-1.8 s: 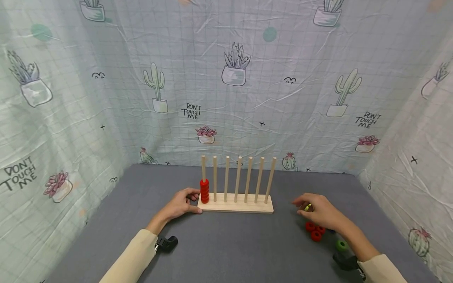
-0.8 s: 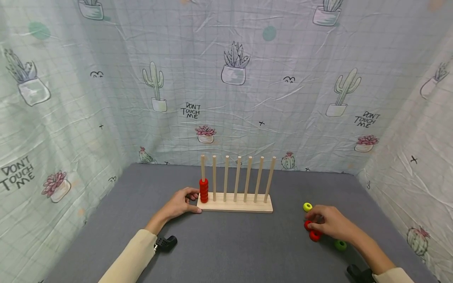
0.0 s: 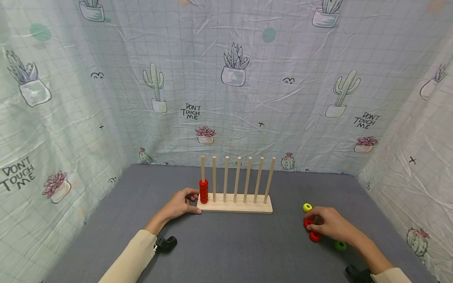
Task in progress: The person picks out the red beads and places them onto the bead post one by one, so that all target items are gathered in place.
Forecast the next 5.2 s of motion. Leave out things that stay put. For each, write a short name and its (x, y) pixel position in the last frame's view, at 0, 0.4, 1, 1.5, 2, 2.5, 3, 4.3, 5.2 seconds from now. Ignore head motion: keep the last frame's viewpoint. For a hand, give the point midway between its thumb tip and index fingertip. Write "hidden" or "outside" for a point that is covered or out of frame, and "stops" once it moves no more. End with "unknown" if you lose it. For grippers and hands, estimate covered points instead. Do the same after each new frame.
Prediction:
red bead: (309, 224) (307, 222) (298, 217) (289, 213) (280, 209) (272, 207) (263, 203) (243, 194) (228, 185)
right hand: (304, 227) (303, 225) (294, 220) (286, 215) (277, 211) (269, 208) (260, 205) (239, 197) (225, 188)

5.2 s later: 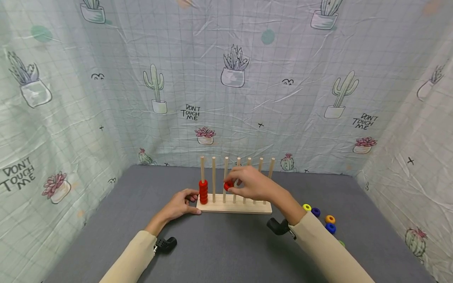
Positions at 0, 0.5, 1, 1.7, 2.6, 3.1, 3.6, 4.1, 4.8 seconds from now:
red bead: (228, 186) (220, 179) (214, 172) (208, 163) (205, 155) stops
right hand: (225, 188) (216, 182) (210, 174) (204, 166) (202, 157) stops

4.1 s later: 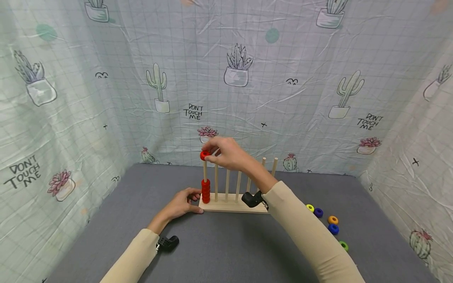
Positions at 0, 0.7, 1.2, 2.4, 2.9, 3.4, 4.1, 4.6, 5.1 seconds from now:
red bead: (205, 155) (205, 156) (205, 178) stops
right hand: (202, 156) (203, 157) (204, 155) (217, 174) (227, 184) (237, 193) (253, 201) (265, 207) (279, 211)

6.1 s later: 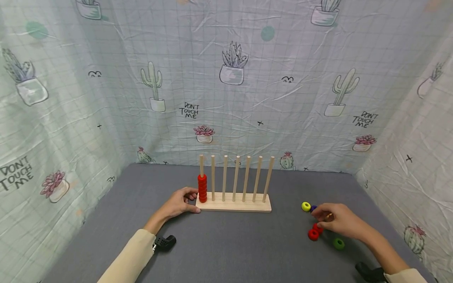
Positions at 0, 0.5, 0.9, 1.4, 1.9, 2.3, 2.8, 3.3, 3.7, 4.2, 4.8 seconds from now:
red bead: (317, 228) (317, 228) (316, 226) (315, 225) (314, 223) (312, 220) (305, 217) (296, 214) (287, 211) (276, 210) (264, 207)
right hand: (314, 223) (318, 227) (315, 227) (313, 229) (313, 227) (310, 223) (302, 220) (293, 216) (284, 213) (273, 211) (261, 209)

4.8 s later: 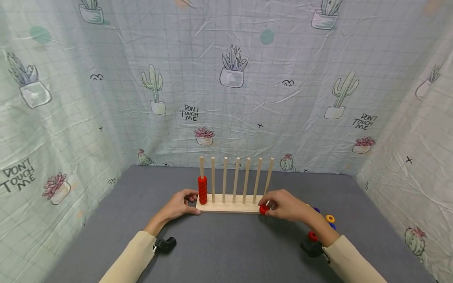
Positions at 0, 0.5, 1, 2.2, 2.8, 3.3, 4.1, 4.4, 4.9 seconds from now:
red bead: (264, 209) (253, 207) (246, 206) (232, 199) (229, 198) (224, 195) (218, 188) (216, 185) (214, 180)
right hand: (261, 211) (250, 209) (243, 208) (228, 202) (225, 200) (221, 198) (215, 190) (214, 187) (210, 183)

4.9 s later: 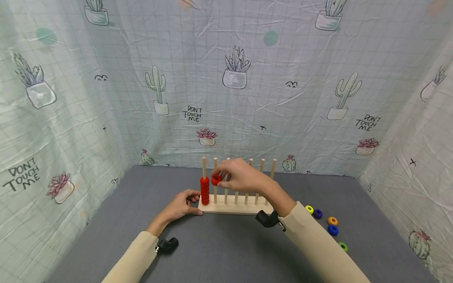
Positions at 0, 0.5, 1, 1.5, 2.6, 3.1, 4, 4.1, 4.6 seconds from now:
red bead: (217, 180) (214, 176) (213, 170) (211, 166) (205, 156) stops
right hand: (213, 183) (211, 178) (209, 174) (207, 169) (202, 158) stops

